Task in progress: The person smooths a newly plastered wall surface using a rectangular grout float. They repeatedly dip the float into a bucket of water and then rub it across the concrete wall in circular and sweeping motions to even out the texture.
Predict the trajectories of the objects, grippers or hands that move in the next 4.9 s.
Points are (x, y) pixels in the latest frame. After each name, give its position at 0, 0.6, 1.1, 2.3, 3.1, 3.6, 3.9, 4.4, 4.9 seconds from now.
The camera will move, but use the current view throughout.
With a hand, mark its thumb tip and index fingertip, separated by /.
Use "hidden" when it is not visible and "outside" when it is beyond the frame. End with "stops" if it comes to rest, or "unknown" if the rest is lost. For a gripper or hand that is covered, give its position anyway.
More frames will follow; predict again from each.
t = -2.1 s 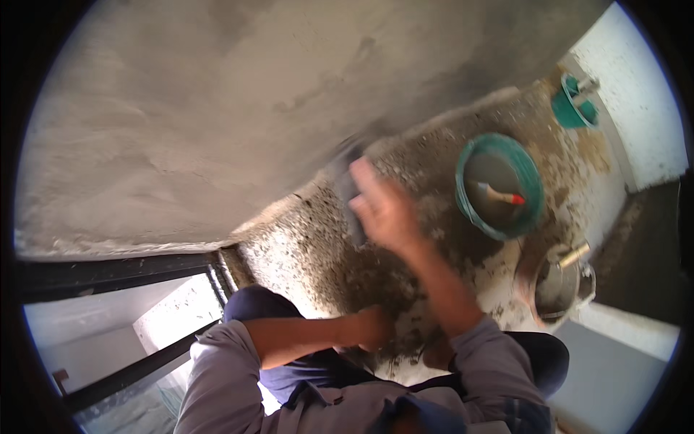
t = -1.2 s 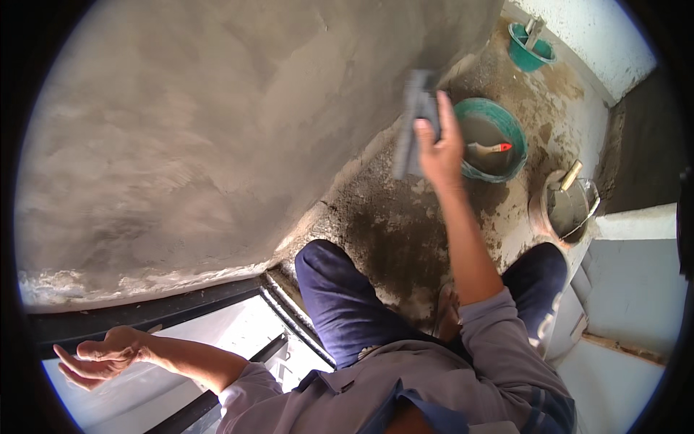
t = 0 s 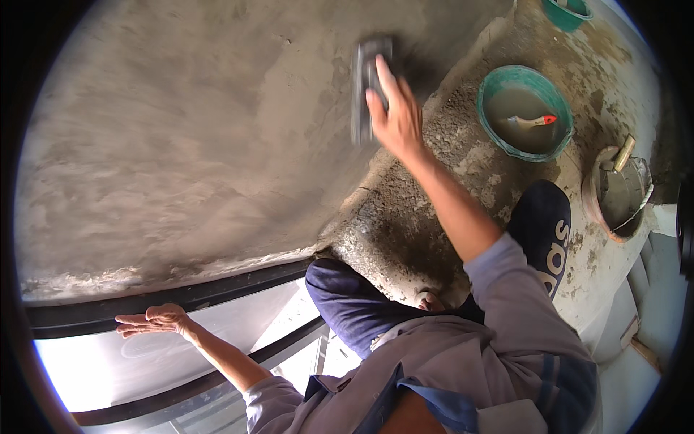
dark rectangular grout float: (370, 89) (333, 125) (356, 101) (533, 142) (301, 49) (351, 70) (379, 119) (346, 51) (358, 48)
left hand: (148, 317)/(115, 315) (150, 310)/(117, 306) (148, 313)/(116, 307) (147, 295)/(124, 291) (150, 296)/(124, 293) (151, 290)/(126, 290) (149, 296)/(123, 295) (149, 301)/(124, 296) (151, 293)/(124, 295)
right hand: (371, 93)/(378, 60) (325, 140)/(328, 111) (350, 109)/(352, 84) (528, 136)/(532, 123) (307, 65)/(288, 32) (352, 75)/(345, 38) (375, 133)/(372, 107) (346, 54)/(345, 18) (355, 44)/(354, 6)

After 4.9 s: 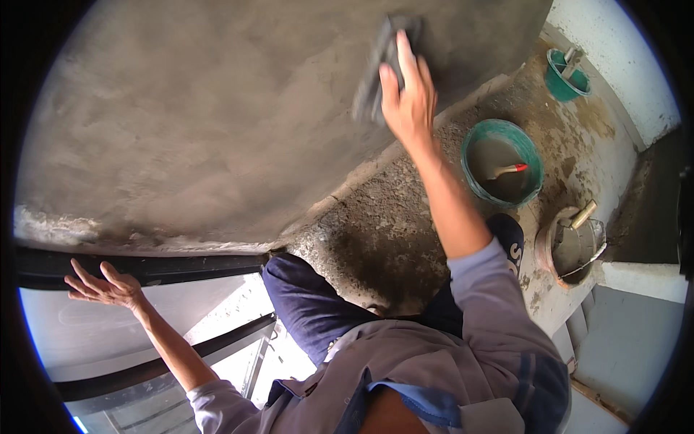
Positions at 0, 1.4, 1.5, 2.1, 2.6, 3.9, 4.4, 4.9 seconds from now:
dark rectangular grout float: (386, 68) (503, 187) (509, 190) (391, 57) (388, 105) (379, 74) (462, 156) (514, 190)
left hand: (102, 261)/(72, 257) (105, 251)/(80, 244) (113, 243)/(88, 235) (106, 252)/(83, 244) (105, 261)/(81, 246) (106, 258)/(81, 242) (107, 264)/(85, 245) (109, 252)/(84, 240)
right hand: (385, 64)/(399, 31) (502, 180)/(504, 171) (505, 182)/(511, 172) (390, 65)/(400, 29) (386, 109)/(399, 79) (389, 54)/(400, 21) (462, 146)/(466, 128) (507, 179)/(516, 171)

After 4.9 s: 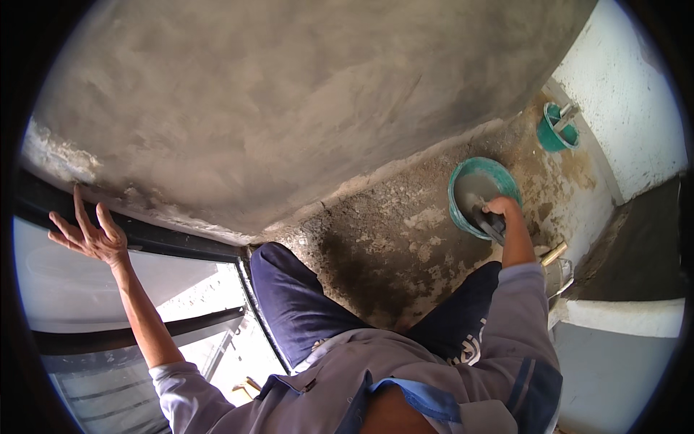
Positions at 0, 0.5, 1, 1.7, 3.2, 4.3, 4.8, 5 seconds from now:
dark rectangular grout float: (489, 222) (353, 82) (347, 137) (345, 94) (364, 188) (348, 99) (313, 91) (386, 117)
right hand: (484, 211)/(492, 206) (347, 100)/(352, 61) (343, 149)/(346, 118) (340, 100)/(350, 60) (362, 181)/(365, 155) (339, 123)/(336, 103) (315, 118)/(314, 89) (384, 122)/(392, 100)

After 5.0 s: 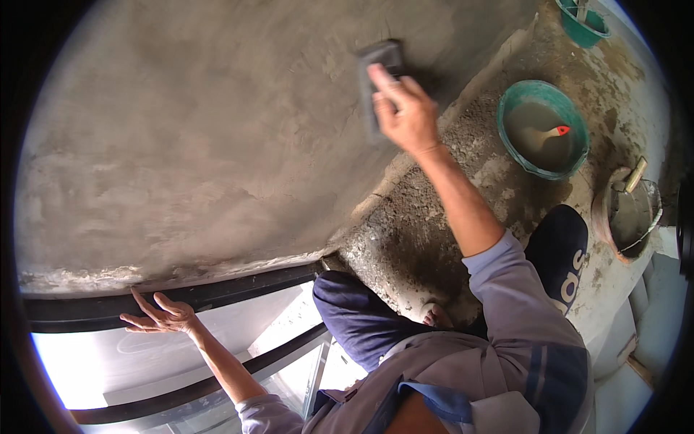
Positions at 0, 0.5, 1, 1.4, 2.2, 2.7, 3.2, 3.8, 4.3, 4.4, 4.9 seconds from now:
dark rectangular grout float: (381, 87) (552, 157) (462, 132) (339, 148) (411, 105) (357, 129) (354, 142) (365, 127) (444, 75) (511, 91) (544, 153)
left hand: (152, 296)/(129, 287) (153, 296)/(131, 286) (153, 295)/(131, 288) (147, 296)/(124, 292) (143, 299)/(118, 296) (145, 299)/(120, 297) (142, 298)/(118, 300) (144, 304)/(120, 299) (149, 301)/(123, 295) (151, 299)/(127, 290) (153, 289)/(129, 286)
right hand: (383, 93)/(377, 67) (544, 152)/(545, 139) (461, 133)/(469, 98) (346, 162)/(327, 160) (397, 112)/(401, 88) (348, 138)/(357, 107) (347, 148)/(351, 117) (356, 133)/(361, 101) (451, 56)/(459, 36) (500, 63)/(499, 46) (536, 140)/(542, 131)

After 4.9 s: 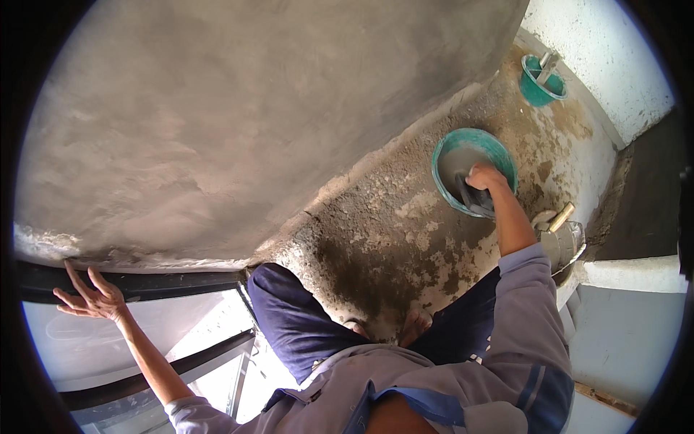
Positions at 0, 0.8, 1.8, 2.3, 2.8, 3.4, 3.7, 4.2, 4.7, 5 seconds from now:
dark rectangular grout float: (475, 194) (290, 204) (322, 119) (326, 99) (311, 100) (280, 123) (367, 95) (342, 100) (370, 55) (319, 207)
right hand: (469, 182)/(476, 175) (292, 199)/(301, 170) (325, 118)/(344, 85) (324, 98)/(343, 61) (309, 103)/(321, 62) (278, 151)/(265, 126) (361, 96)/(368, 72) (340, 98)/(352, 71) (366, 54)/(385, 26) (324, 187)/(332, 161)

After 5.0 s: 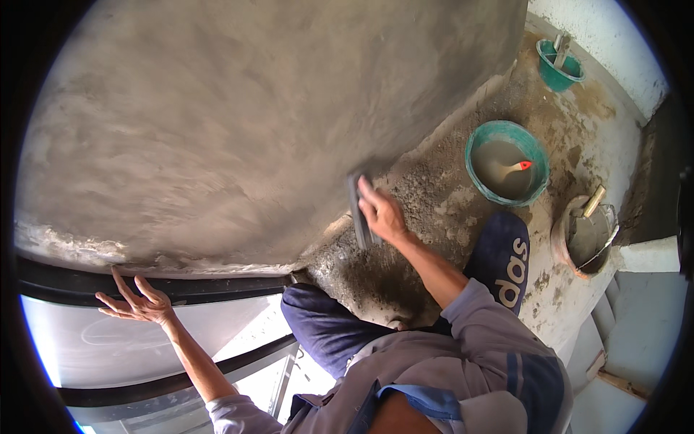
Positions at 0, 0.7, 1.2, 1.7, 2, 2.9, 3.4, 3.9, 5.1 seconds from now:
dark rectangular grout float: (361, 208) (365, 191) (358, 239) (522, 182) (512, 184) (368, 126) (364, 212) (353, 213) (344, 127)
right hand: (365, 189)/(370, 163) (365, 182)/(373, 154) (353, 221)/(350, 199) (513, 168)/(517, 158) (505, 169)/(509, 165) (368, 129)/(375, 88) (366, 200)/(370, 172) (351, 211)/(346, 189) (331, 154)/(343, 127)

